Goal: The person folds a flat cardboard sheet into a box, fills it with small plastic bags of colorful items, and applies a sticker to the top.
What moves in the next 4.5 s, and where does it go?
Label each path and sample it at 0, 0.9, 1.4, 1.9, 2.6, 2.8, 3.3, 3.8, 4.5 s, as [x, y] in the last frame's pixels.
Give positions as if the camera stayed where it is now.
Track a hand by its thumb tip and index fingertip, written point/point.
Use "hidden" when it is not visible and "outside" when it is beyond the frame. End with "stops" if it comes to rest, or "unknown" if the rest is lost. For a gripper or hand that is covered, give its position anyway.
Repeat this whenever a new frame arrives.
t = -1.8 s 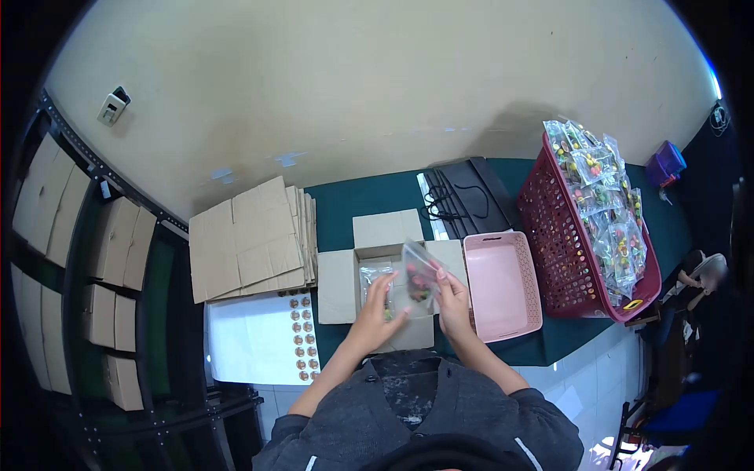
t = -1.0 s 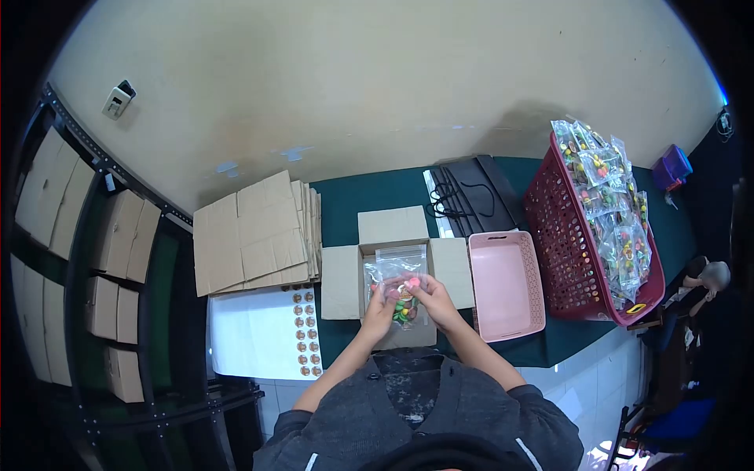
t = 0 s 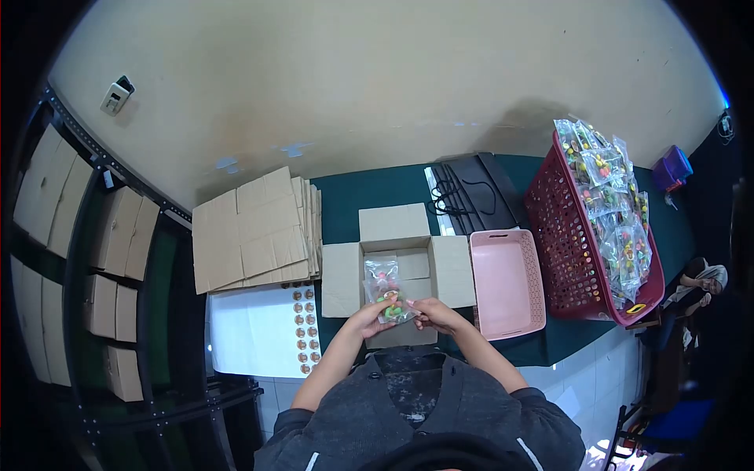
clear plastic bag of colorful items: [391, 304] [397, 288] [400, 281] [411, 278] stops
clear plastic bag of colorful items: hidden hidden hidden hidden [622, 253] [622, 241] [433, 275] [403, 282] [409, 296]
left hand: [391, 296]/[398, 300] [387, 299]/[382, 277] [388, 304]/[380, 271] [401, 290]/[391, 258] [405, 298]/[400, 267] [402, 294]/[395, 265] [402, 265]/[425, 267] [406, 285]/[404, 279] [402, 290]/[404, 276]
right hand: [408, 302]/[420, 317] [407, 296]/[402, 286] [403, 303]/[397, 285] [539, 219]/[543, 204] [605, 246]/[616, 257] [612, 245]/[622, 249] [459, 284]/[456, 273] [418, 284]/[420, 261] [418, 293]/[412, 273]

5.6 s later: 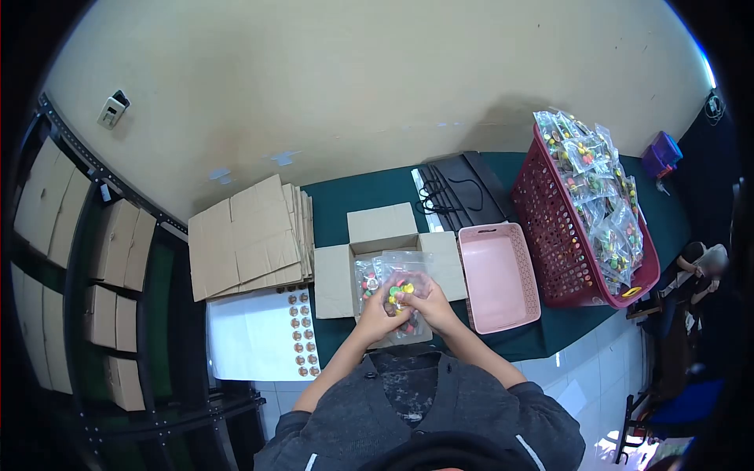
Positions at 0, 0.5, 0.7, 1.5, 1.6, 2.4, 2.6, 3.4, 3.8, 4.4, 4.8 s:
clear plastic bag of colorful items: [403, 296] [394, 295] [396, 296] [398, 319] [400, 319] [398, 293] [401, 295] [393, 291] [388, 291] [393, 264] [404, 262]
left hand: [411, 310]/[396, 272] [385, 286]/[390, 277] [384, 287]/[388, 277] [383, 286]/[397, 287] [382, 287]/[397, 285] [392, 286]/[396, 277] [387, 289]/[395, 281] [386, 287]/[392, 288] [381, 287]/[371, 280] [386, 279]/[393, 280] [402, 276]/[399, 268]
right hand: [408, 284]/[400, 280] [402, 290]/[395, 277] [406, 287]/[399, 276] [412, 287]/[405, 294] [416, 285]/[409, 294] [406, 276]/[402, 272] [418, 273]/[405, 276] [413, 286]/[412, 296] [407, 293]/[410, 301] [415, 279]/[419, 263] [420, 285]/[420, 268]

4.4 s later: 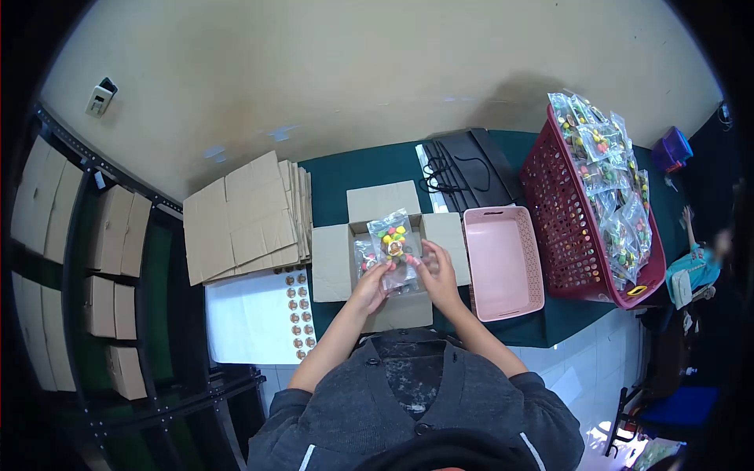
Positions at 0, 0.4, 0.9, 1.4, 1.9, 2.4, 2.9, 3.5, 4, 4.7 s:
clear plastic bag of colorful items: [395, 247] [406, 243] [411, 256] stops
clear plastic bag of colorful items: hidden hidden hidden [631, 227] [624, 236] [639, 206] [653, 198] [506, 189] [475, 208] [365, 232]
left hand: [387, 262]/[394, 264] [404, 259]/[400, 250] [410, 277]/[408, 252] [397, 269]/[385, 249] [401, 273]/[394, 254] [390, 275]/[386, 254] [391, 284]/[389, 250] [392, 270]/[390, 249] [391, 268]/[374, 252] [367, 240]/[363, 234]
right hand: [417, 265]/[421, 248] [422, 270]/[423, 251] [457, 253]/[458, 240] [615, 230]/[619, 224] [609, 242]/[614, 235] [645, 234]/[645, 229] [655, 237]/[661, 224] [539, 246]/[536, 226] [504, 250]/[500, 233] [415, 260]/[409, 245]

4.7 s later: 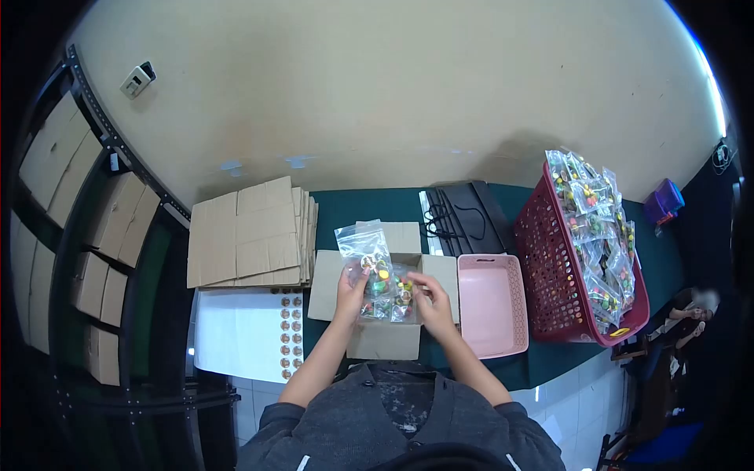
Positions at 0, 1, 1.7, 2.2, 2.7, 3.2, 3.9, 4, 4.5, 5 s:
clear plastic bag of colorful items: [369, 261] [400, 301] [405, 309] [393, 319] [396, 295] [412, 301] [388, 304] [386, 301] [406, 268] [389, 289]
left hand: [369, 270]/[366, 264] [403, 310]/[393, 289] [409, 320]/[401, 296] [376, 293]/[381, 289] [394, 303]/[397, 290] [401, 319]/[401, 303] [380, 300]/[385, 299] [381, 299]/[381, 293] [383, 302]/[391, 275] [371, 300]/[376, 285]
right hand: [412, 293]/[408, 278] [404, 293]/[399, 295] [421, 285]/[414, 285] [416, 299]/[401, 301] [404, 291]/[401, 279] [439, 274]/[432, 272] [395, 310]/[394, 300] [394, 310]/[394, 301] [414, 300]/[418, 292] [392, 309]/[395, 307]

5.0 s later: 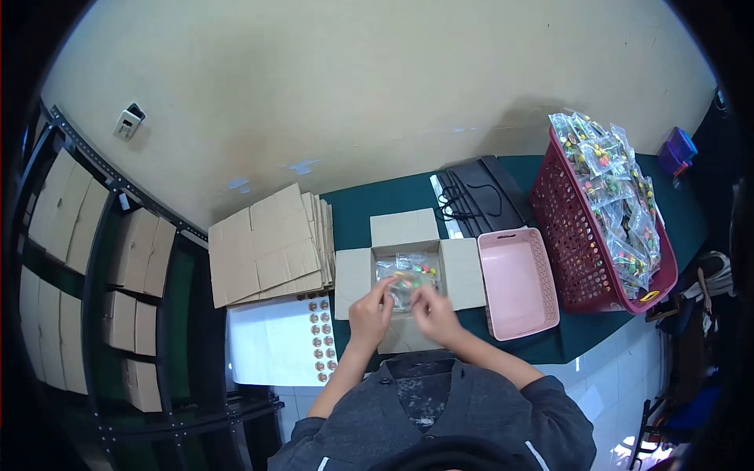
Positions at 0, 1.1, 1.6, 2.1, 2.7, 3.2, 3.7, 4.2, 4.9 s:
clear plastic bag of colorful items: [406, 283] [414, 283] [417, 299] [427, 311] [403, 289] [395, 287] [399, 285] [422, 294] [418, 287]
left hand: [391, 296]/[394, 279] [403, 301]/[407, 293] [406, 303]/[409, 285] [412, 300]/[412, 288] [405, 290]/[400, 276] [401, 289]/[394, 279] [391, 286]/[385, 274] [418, 308]/[418, 295] [413, 290]/[412, 278]
right hand: [413, 302]/[416, 299] [428, 297]/[426, 284] [428, 304]/[433, 294] [438, 282]/[442, 291] [416, 308]/[415, 285] [424, 299]/[421, 296] [423, 292]/[417, 288] [430, 279]/[433, 262] [426, 285]/[421, 280]

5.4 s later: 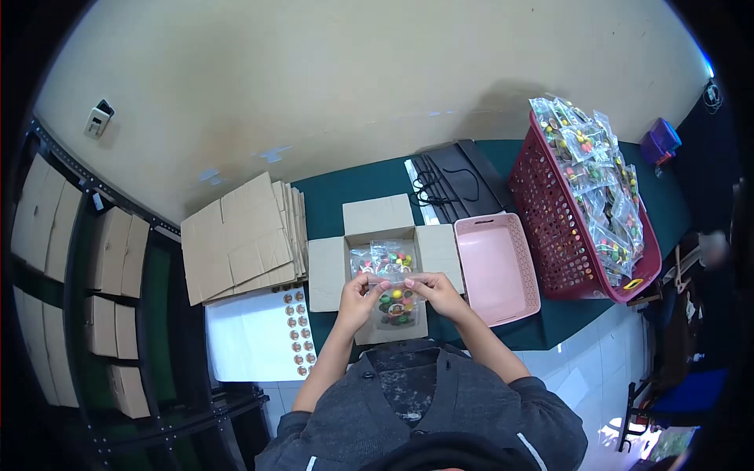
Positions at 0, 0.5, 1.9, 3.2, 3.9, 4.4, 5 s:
clear plastic bag of colorful items: [396, 303] [404, 282] [389, 261] stops
clear plastic bag of colorful items: hidden hidden hidden [612, 242] [498, 247] [403, 280] [399, 295]
left hand: [386, 284]/[387, 283] [399, 287]/[393, 266] [364, 260]/[351, 240] [395, 282]/[391, 254] [427, 269]/[433, 245] [393, 284]/[398, 284] [399, 294]/[399, 286]
right hand: [409, 283]/[399, 284] [418, 282]/[409, 263] [414, 264]/[422, 256] [598, 258]/[603, 231] [519, 231]/[515, 226] [414, 282]/[405, 286] [401, 290]/[395, 290]

